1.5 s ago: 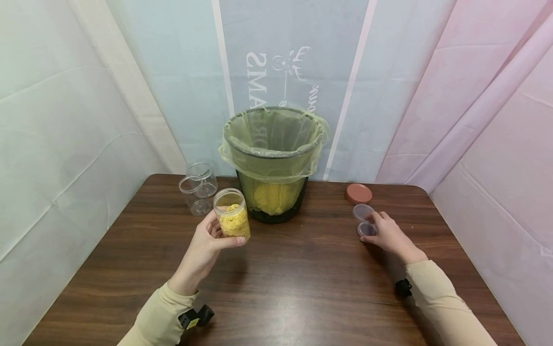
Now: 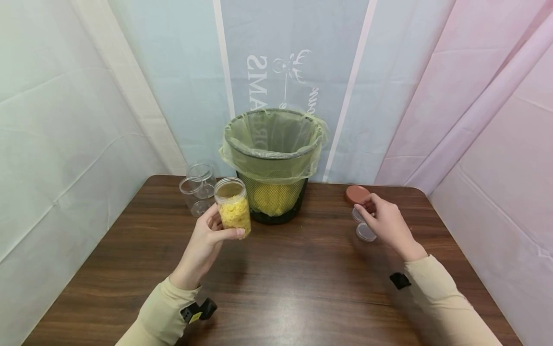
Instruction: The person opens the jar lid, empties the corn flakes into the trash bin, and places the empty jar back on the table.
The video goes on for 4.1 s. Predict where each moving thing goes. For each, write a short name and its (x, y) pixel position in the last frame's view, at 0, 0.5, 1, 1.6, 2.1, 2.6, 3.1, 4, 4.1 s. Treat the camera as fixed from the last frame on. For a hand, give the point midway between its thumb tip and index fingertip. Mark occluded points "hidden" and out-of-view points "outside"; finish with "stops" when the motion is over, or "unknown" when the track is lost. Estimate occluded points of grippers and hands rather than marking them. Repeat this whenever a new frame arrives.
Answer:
tall clear plastic jar: (233, 208) (237, 192) (237, 171) (234, 159) (234, 155) (236, 148) (236, 136) (238, 129) (239, 128)
left hand: (243, 218) (246, 199) (245, 180) (241, 169) (241, 165) (239, 157) (233, 142) (230, 130) (230, 129)
right hand: (365, 207) (353, 175) (337, 148) (322, 138) stops

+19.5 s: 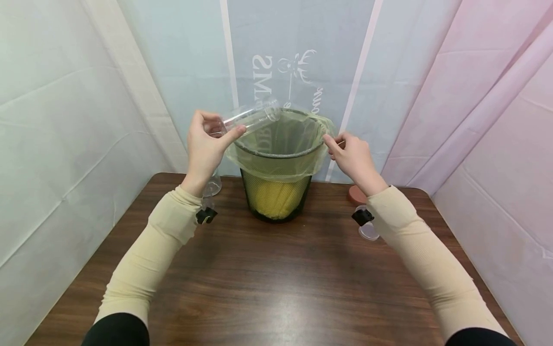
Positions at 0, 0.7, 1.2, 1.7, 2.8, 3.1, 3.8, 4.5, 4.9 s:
tall clear plastic jar: hidden (246, 116) (240, 116) (230, 124) (216, 145) (217, 151) (217, 168) (209, 188) (202, 197)

